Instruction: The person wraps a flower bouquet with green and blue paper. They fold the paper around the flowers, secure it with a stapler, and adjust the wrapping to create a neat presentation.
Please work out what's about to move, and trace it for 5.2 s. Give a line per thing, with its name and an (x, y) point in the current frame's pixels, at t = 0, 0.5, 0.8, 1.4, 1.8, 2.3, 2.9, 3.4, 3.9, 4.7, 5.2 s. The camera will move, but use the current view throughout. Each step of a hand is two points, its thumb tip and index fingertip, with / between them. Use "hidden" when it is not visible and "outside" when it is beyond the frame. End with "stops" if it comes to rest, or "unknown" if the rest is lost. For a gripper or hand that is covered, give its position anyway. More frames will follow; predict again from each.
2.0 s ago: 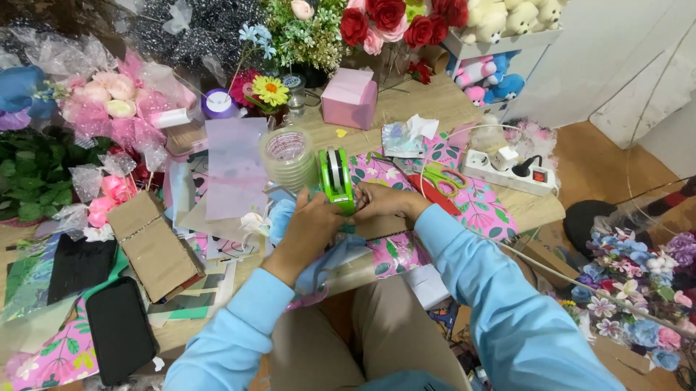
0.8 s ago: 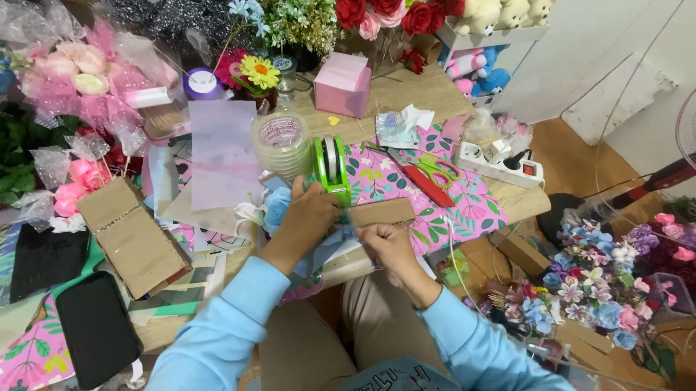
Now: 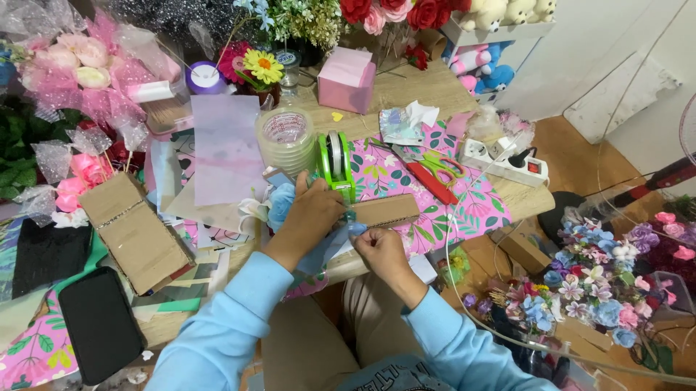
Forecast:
left hand: (352, 212)/(340, 215) (344, 217)/(338, 216) (345, 218)/(341, 216) (345, 214)/(340, 208) (336, 224)/(329, 217) (363, 241)/(356, 230) (354, 206)/(354, 218) (356, 194)/(349, 217) (356, 197)/(349, 221) (355, 203)/(348, 227) (352, 206)/(345, 230)
right hand: (356, 243)/(358, 248) (370, 237)/(360, 207) (369, 237)/(354, 206) (365, 226)/(355, 211) (371, 225)/(359, 216) (362, 227)/(356, 219) (371, 237)/(362, 225) (352, 199)/(361, 198) (343, 196)/(355, 205) (342, 194)/(349, 204) (340, 194)/(349, 203)

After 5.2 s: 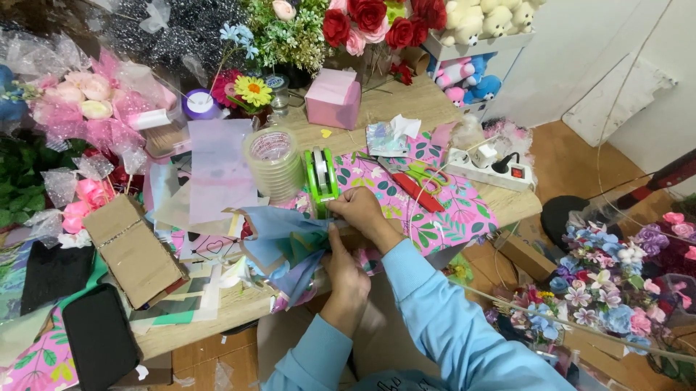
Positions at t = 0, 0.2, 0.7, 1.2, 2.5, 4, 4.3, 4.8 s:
flower bouquet wrapped in blue and green paper: (297, 244) (298, 245) (275, 243) (270, 214) (338, 170) (337, 180) (331, 191) (333, 186)
left hand: (330, 215)/(329, 239) (331, 213)/(329, 237) (343, 259)/(324, 237) (325, 248)/(340, 248) (331, 224)/(331, 214) (324, 233)/(314, 227) (323, 227)/(322, 233) (320, 229)/(319, 225)
right hand: (327, 205)/(336, 213) (326, 208)/(334, 214) (337, 223)/(339, 232) (336, 229)/(330, 222) (344, 230)/(353, 230) (345, 229)/(356, 228) (340, 237)/(351, 224) (347, 233)/(359, 227)

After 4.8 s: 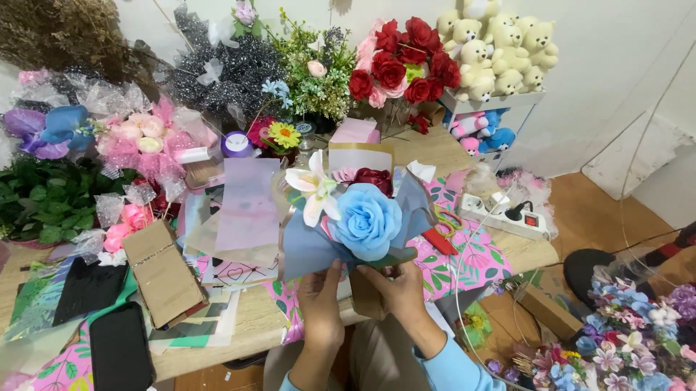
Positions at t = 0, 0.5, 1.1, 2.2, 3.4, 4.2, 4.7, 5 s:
flower bouquet wrapped in blue and green paper: (350, 223) (363, 222) (358, 223) (343, 220) (341, 223) (320, 221) (328, 220) (331, 211)
left hand: (335, 262)/(335, 259) (344, 261)/(346, 262) (356, 262)/(352, 263) (351, 266)/(334, 247) (346, 270)/(327, 263) (335, 263)/(323, 248) (339, 263)/(323, 248) (331, 259)/(317, 243)
right hand: (361, 268)/(372, 264) (366, 267)/(389, 275) (366, 271)/(371, 260) (391, 235)/(395, 238) (395, 241)/(404, 218) (377, 242)/(376, 238) (369, 248)/(370, 245) (346, 271)/(348, 256)

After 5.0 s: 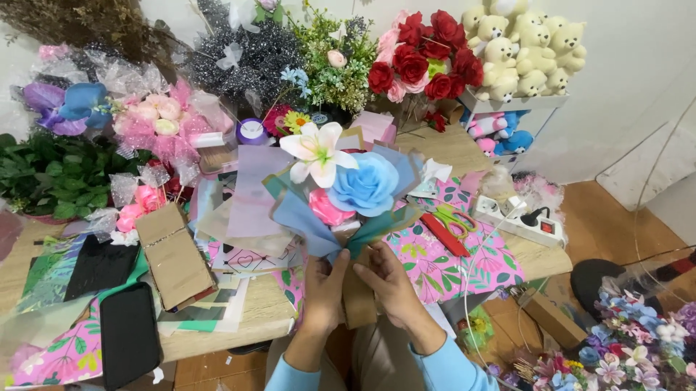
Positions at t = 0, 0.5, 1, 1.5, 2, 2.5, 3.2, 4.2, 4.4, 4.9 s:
flower bouquet wrapped in blue and green paper: (346, 204) (350, 211) (355, 211) (322, 227) (338, 219) (342, 220) (351, 229) (357, 225) stops
left hand: (344, 252)/(330, 235) (334, 243)/(337, 249) (335, 250)/(336, 247) (319, 261)/(310, 253) (321, 261)/(316, 253) (308, 259)/(304, 242) (299, 249)/(293, 242) (331, 279)/(318, 262) (337, 280)/(304, 252) (347, 271)/(341, 273)
right hand: (358, 265)/(361, 250) (366, 266)/(378, 259) (366, 273)/(374, 249) (348, 281)/(356, 258) (357, 279)/(363, 253) (367, 282)/(367, 254) (380, 281)/(387, 258) (377, 291)/(380, 262) (374, 290)/(377, 263) (370, 289)/(376, 265)

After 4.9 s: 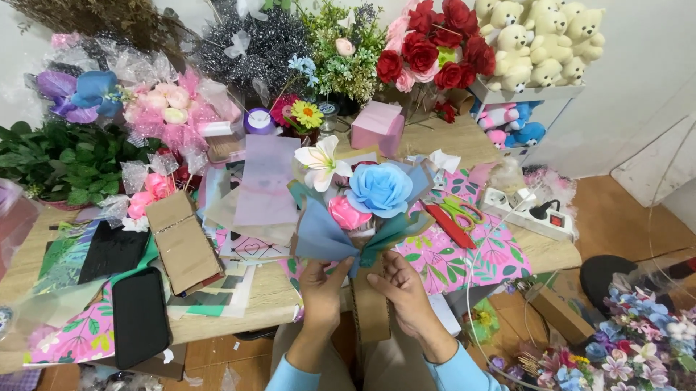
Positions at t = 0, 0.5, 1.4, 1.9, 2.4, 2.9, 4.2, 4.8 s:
flower bouquet wrapped in blue and green paper: (359, 213) (355, 212) (279, 220) (272, 218) (273, 216) (295, 217) (295, 222) (288, 233)
left hand: (349, 260)/(343, 262) (348, 259)/(337, 255) (288, 262)/(283, 254) (284, 261)/(269, 247) (285, 258)/(269, 246) (304, 260)/(277, 243) (316, 274)/(305, 264) (319, 284)/(309, 267)
right hand: (371, 278)/(379, 255) (374, 279)/(380, 251) (375, 217)/(374, 212) (360, 201)/(363, 209) (367, 229)/(369, 241) (374, 237)/(374, 240) (319, 264)/(321, 265) (314, 269)/(315, 271)

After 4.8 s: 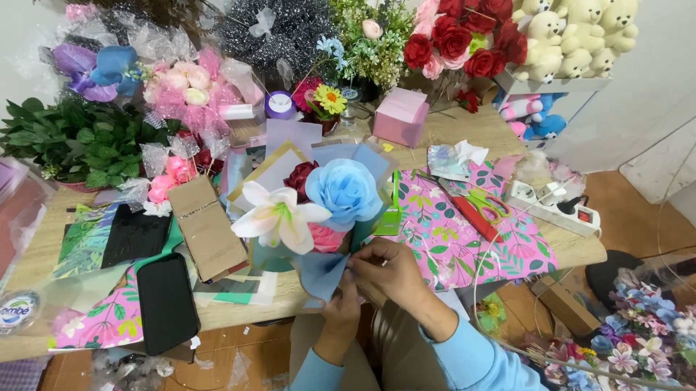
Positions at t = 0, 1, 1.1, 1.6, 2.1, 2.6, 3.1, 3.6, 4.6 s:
flower bouquet wrapped in blue and green paper: (321, 223) (309, 227) (310, 229) (312, 229) (313, 230) (315, 224) (323, 221) (368, 205) (418, 198)
left hand: (351, 275)/(341, 258) (330, 268)/(328, 260) (330, 268)/(326, 258) (335, 269)/(334, 257) (336, 268)/(328, 255) (334, 268)/(336, 261) (347, 265)/(352, 270) (364, 255)/(369, 250) (405, 243)/(403, 234)
right hand: (351, 261)/(351, 263) (346, 268)/(355, 279) (347, 268)/(357, 282) (349, 268)/(355, 272) (352, 269)/(365, 260) (354, 264)/(369, 254) (357, 264)/(371, 231) (376, 252)/(390, 232) (411, 243)/(422, 228)

